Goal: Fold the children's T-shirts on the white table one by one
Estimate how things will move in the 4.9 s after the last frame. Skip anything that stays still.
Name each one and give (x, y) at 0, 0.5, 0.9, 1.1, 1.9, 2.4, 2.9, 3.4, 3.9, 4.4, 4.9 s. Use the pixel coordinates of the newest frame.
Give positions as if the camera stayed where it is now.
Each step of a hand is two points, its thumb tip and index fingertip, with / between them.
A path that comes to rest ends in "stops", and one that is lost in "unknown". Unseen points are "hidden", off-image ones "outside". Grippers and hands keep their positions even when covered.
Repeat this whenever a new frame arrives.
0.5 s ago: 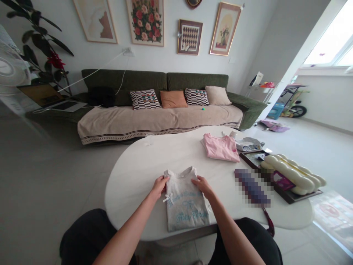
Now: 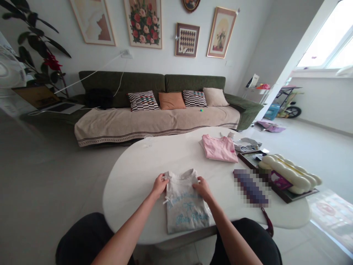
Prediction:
white T-shirt with blue lettering and bows: (186, 202) (183, 202) (183, 202) (183, 202) (181, 214) (198, 204) (223, 144) (218, 147) (202, 157) (176, 181) (133, 220)
stack of folded pink and white T-shirts: (219, 148) (219, 148) (219, 148) (219, 148) (219, 148) (219, 148) (220, 149) (221, 149) (207, 160) (179, 175) (143, 196)
left hand: (170, 180)/(167, 176) (184, 192)/(184, 181) (183, 191)/(183, 180) (183, 192)/(183, 181) (171, 217)/(169, 212) (189, 203)/(187, 189) (214, 144)/(207, 136) (188, 181)/(186, 171) (177, 201)/(175, 190) (184, 211)/(183, 195) (109, 186)/(121, 187)
right hand: (194, 185)/(194, 178) (183, 192)/(186, 181) (183, 192)/(187, 181) (183, 192)/(187, 182) (194, 212)/(195, 210) (212, 206)/(211, 194) (233, 149)/(235, 143) (216, 149)/(219, 145) (199, 164)/(203, 157) unknown

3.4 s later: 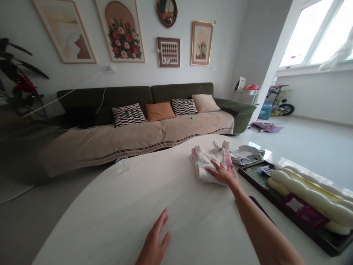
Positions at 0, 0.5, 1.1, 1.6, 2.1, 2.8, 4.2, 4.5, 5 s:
white T-shirt with blue lettering and bows: (211, 164) (189, 185) (142, 244) outside outside stops
stack of folded pink and white T-shirts: (215, 167) (196, 188) (151, 227) outside outside outside (75, 263) stops
white T-shirt with colorful cartoon print: hidden hidden hidden (106, 240) (81, 250) (95, 246) outside (163, 158) (183, 235)
left hand: (168, 230)/(167, 209) outside/(147, 252) outside outside outside outside outside (36, 158)/(47, 124) outside
right hand: (208, 167)/(213, 161) (184, 197)/(191, 183) unknown

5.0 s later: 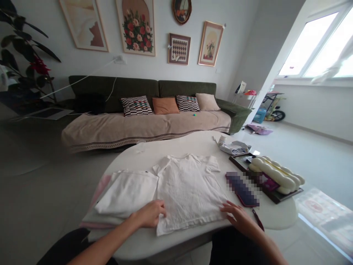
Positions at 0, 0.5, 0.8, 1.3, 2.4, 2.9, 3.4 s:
white T-shirt with colorful cartoon print: (189, 193) (192, 192) (192, 192) (192, 192) (192, 192) (196, 188) (192, 190)
left hand: (157, 217)/(166, 220) (183, 192)/(180, 180) unknown
right hand: (228, 213)/(221, 210) (201, 204)/(202, 192) (207, 205)/(206, 194) (185, 166)/(188, 160) (171, 159)/(171, 155) (162, 166)/(164, 157) (199, 203)/(205, 192)

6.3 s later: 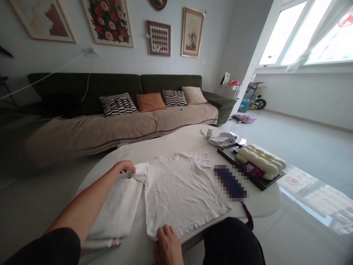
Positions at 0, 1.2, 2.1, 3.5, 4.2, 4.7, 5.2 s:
white T-shirt with colorful cartoon print: (179, 193) (192, 190) (189, 190) (182, 195) (182, 194) stops
right hand: (164, 248)/(157, 242) (187, 222)/(186, 223) (175, 231)/(173, 211) (208, 212)/(199, 203) (204, 204)/(195, 199) (198, 207)/(192, 194) (198, 207)/(192, 195)

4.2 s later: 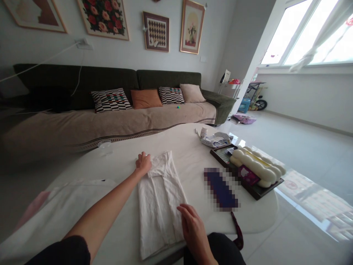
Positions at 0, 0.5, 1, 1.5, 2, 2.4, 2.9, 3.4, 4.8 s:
white T-shirt with colorful cartoon print: (161, 202) (160, 201) (160, 201) (149, 217) (142, 224) (145, 224) (147, 192) (149, 192) (146, 200)
left hand: (153, 163)/(155, 158) (174, 169)/(168, 157) (166, 258)/(167, 221) outside/(149, 253) outside outside (138, 175)/(137, 177) (131, 175)/(133, 172) (147, 193)/(143, 178)
right hand: (184, 217)/(175, 210) (179, 218)/(174, 202) (178, 219)/(174, 203) outside/(168, 250) outside/(154, 255) outside/(157, 264) (164, 174)/(164, 175) unknown

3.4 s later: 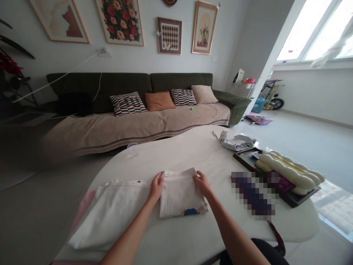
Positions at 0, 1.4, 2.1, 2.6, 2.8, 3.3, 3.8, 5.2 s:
white T-shirt with colorful cartoon print: (181, 194) (180, 202) (180, 202) (183, 200) (183, 200) (187, 181) (191, 205) (211, 157)
left hand: (164, 177)/(164, 174) (180, 195)/(174, 180) (182, 197)/(176, 183) (172, 234)/(170, 213) (165, 245)/(161, 221) (158, 195)/(156, 188) (178, 208)/(173, 193) (174, 214)/(173, 196)

